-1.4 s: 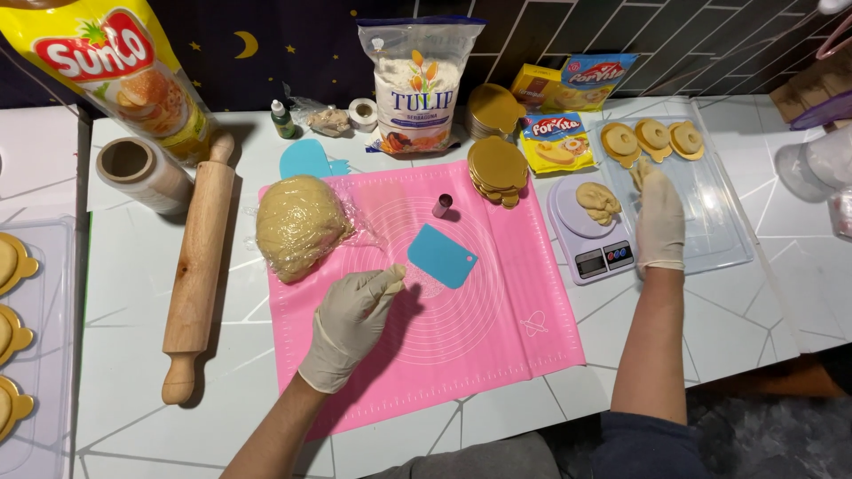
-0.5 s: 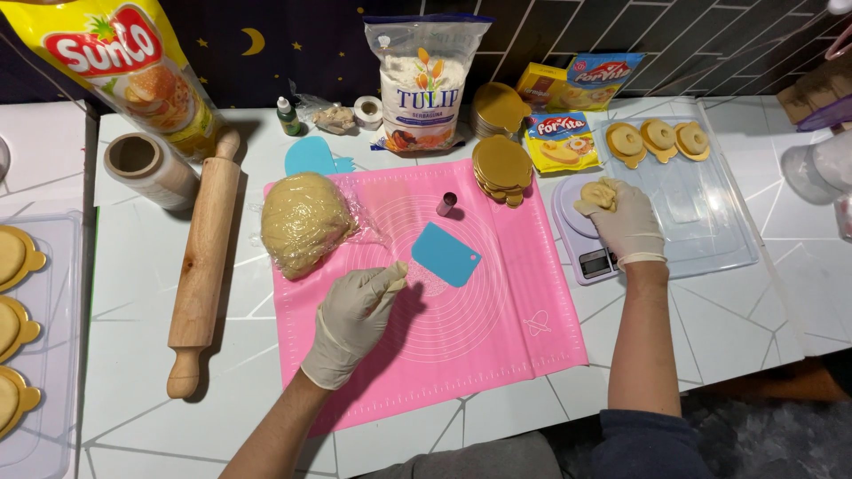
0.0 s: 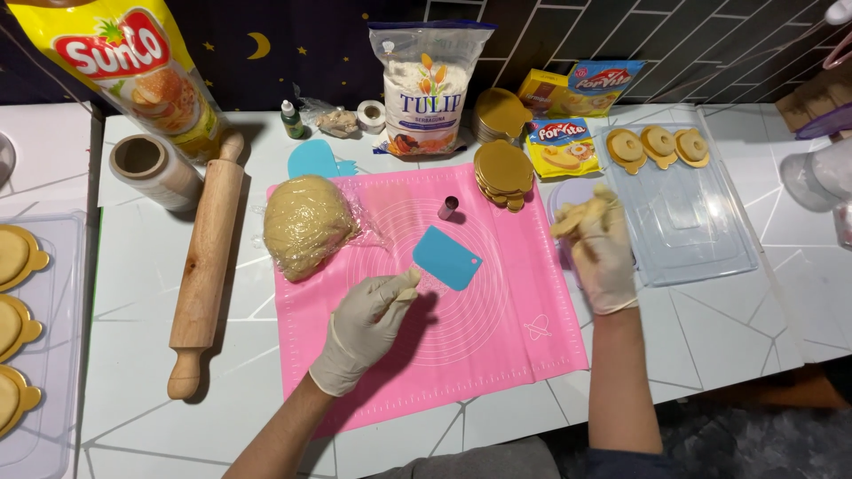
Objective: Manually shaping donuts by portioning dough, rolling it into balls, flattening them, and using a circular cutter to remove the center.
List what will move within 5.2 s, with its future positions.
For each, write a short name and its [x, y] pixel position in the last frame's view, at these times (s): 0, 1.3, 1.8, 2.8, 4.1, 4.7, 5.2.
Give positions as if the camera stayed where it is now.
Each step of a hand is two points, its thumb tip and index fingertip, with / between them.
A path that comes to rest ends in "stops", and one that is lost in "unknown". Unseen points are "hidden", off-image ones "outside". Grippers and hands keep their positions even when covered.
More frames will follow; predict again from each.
dough portion: [583, 216] [449, 321] [447, 340] [591, 202] [601, 209] stops
small dough scrap: [410, 282] [419, 319] [402, 308] [368, 287] [370, 279] stops
left hand: [411, 293]/[416, 276] [422, 317]/[423, 322] [445, 329]/[437, 301] [360, 265]/[376, 282] [362, 269]/[369, 253] [386, 274]/[373, 258] [363, 274]/[373, 260]
right hand: [589, 206]/[591, 201] [446, 329]/[450, 330] [430, 319]/[450, 348] [621, 204]/[620, 176] [563, 238]/[572, 223] [409, 320]/[405, 301] [577, 193]/[620, 175]

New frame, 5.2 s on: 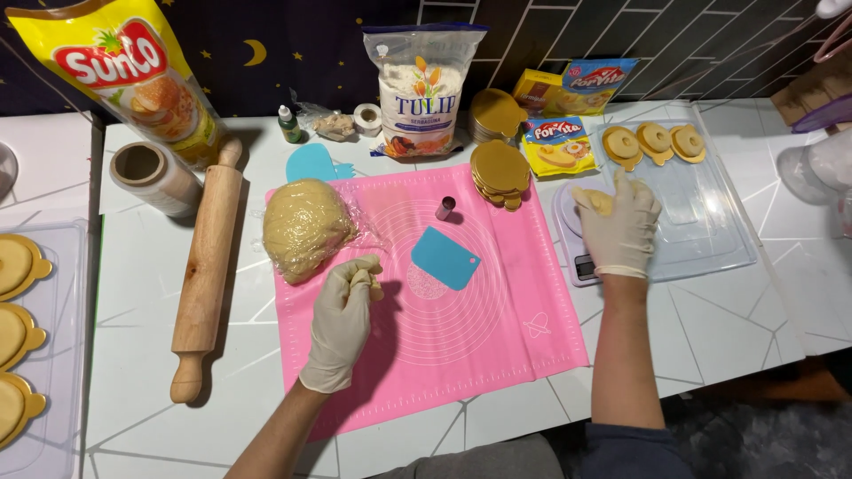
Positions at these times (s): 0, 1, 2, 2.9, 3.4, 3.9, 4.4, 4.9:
dough portion: [598, 202] [435, 302] [476, 333] [595, 208] [595, 208] [595, 208] [591, 207] [562, 222]
small dough scrap: [373, 282] [413, 329] [366, 283] [359, 287] [348, 284] [345, 265] [350, 281] [345, 277]
left hand: [361, 276]/[371, 262] [415, 297]/[425, 291] [352, 267]/[369, 260] [357, 267]/[365, 263] [341, 280]/[350, 258] [355, 268]/[346, 249] [374, 268]/[350, 235] [402, 285]/[406, 268]
right hand: [572, 191]/[615, 172] [437, 316]/[433, 281] [469, 311]/[465, 326] [554, 231]/[545, 221] [445, 286]/[437, 285] [462, 280]/[454, 268] [573, 214]/[607, 198] [557, 221]/[552, 211]

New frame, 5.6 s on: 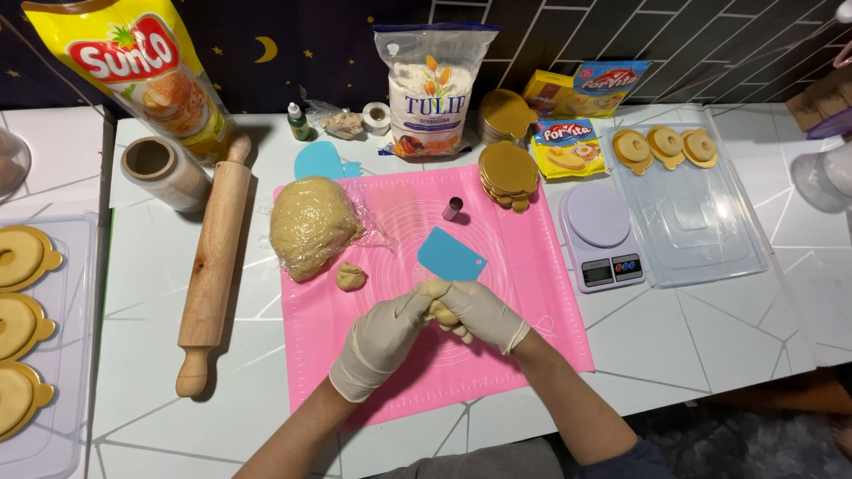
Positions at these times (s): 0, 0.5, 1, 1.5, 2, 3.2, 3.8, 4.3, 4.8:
dough portion: [443, 314] [423, 297] [433, 296] [426, 304] [423, 297] [615, 205] [615, 205] [608, 205] [585, 212]
left hand: [422, 307]/[418, 287] [403, 296]/[404, 286] [427, 303]/[414, 277] [405, 305]/[406, 301] [395, 287]/[397, 298] [374, 278]/[354, 253] [370, 270]/[341, 248] [348, 256]/[338, 241] [352, 274]/[339, 273]
right hand: [429, 289]/[429, 310] [415, 320]/[412, 270] [430, 306]/[428, 298] [417, 311]/[418, 293] [427, 302]/[426, 294] [436, 300]/[434, 300] [522, 240]/[515, 232] [592, 204]/[619, 195] [573, 212]/[577, 197]

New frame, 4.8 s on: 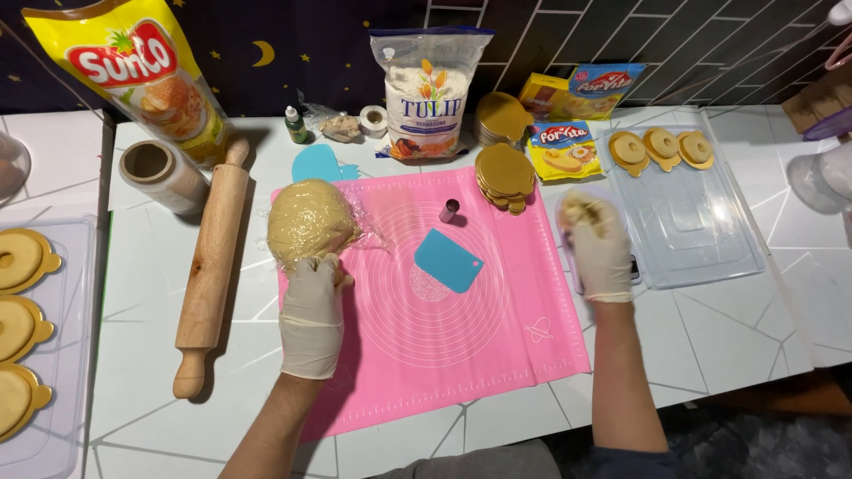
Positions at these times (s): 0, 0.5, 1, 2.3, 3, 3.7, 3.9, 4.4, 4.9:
dough portion: [580, 213] [422, 284] [423, 294] [423, 294] [423, 294] [423, 294] [442, 286] [435, 296] [437, 294]
small dough scrap: [341, 275] [316, 255] [356, 275] [339, 249] hidden hidden hidden hidden hidden
left hand: [350, 275]/[338, 274] [329, 256]/[312, 243] [367, 279]/[357, 276] [337, 253]/[331, 266] [357, 260]/[340, 212] [393, 289]/[415, 273] [447, 311]/[454, 274] [443, 309]/[427, 282] [442, 309]/[425, 265]
right hand: [570, 213]/[573, 198] [404, 291]/[417, 277] [353, 226]/[366, 240] [368, 254]/[392, 259] [370, 244]/[358, 220] [461, 248]/[467, 243] [444, 266]/[454, 237] [439, 287]/[468, 249] [458, 244]/[465, 245]

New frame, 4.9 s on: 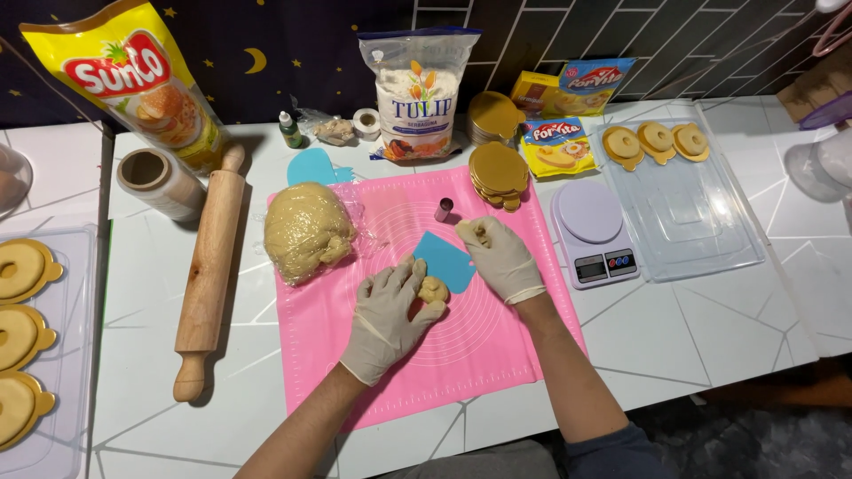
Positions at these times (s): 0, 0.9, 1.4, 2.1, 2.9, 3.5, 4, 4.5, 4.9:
dough portion: [433, 290] [433, 260] [429, 270] [430, 268] [438, 268] [438, 271] [428, 277] [425, 283] [436, 273]
blue rectangular dough scraper: [445, 261] [432, 269] [411, 275] [314, 191] [357, 207] stops
left hand: [440, 307]/[422, 263] [397, 279]/[388, 252] [431, 286]/[414, 253] [304, 192]/[281, 194] [319, 196]/[291, 185] [267, 235]/[225, 224] [240, 250]/[182, 242] [247, 268]/[196, 278] [247, 259]/[199, 274]
right hand: [454, 241]/[462, 242] [429, 263]/[436, 248] [441, 252]/[428, 240] [424, 273]/[422, 264] [425, 263]/[430, 280] [432, 290]/[436, 254] [419, 298]/[410, 273] [422, 302]/[426, 254] [431, 269]/[439, 271]

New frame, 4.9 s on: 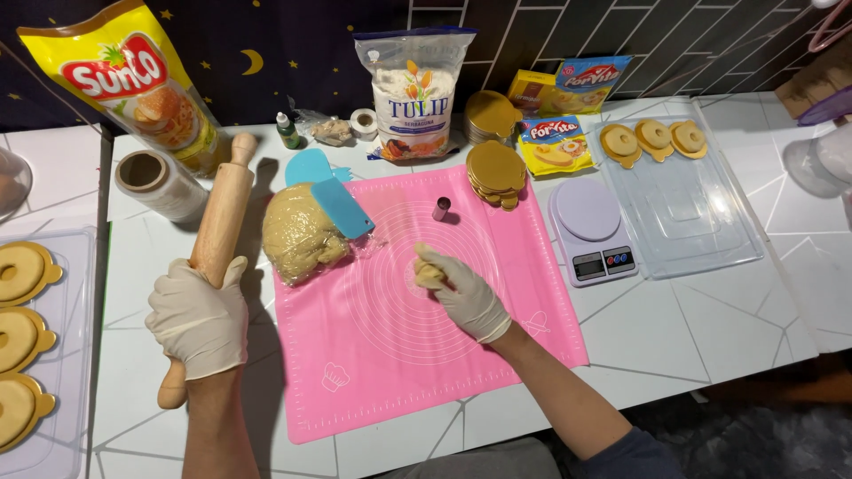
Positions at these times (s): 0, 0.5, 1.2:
dough portion: [429, 273] [435, 300] [435, 300]
wooden rolling pin: [208, 266] [311, 235] [442, 280]
left hand: [241, 261]/[193, 277] [331, 274]/[276, 228] [414, 288]/[388, 279]
right hand: [424, 269]/[432, 271] [464, 293]/[459, 261] [482, 245]/[492, 260]

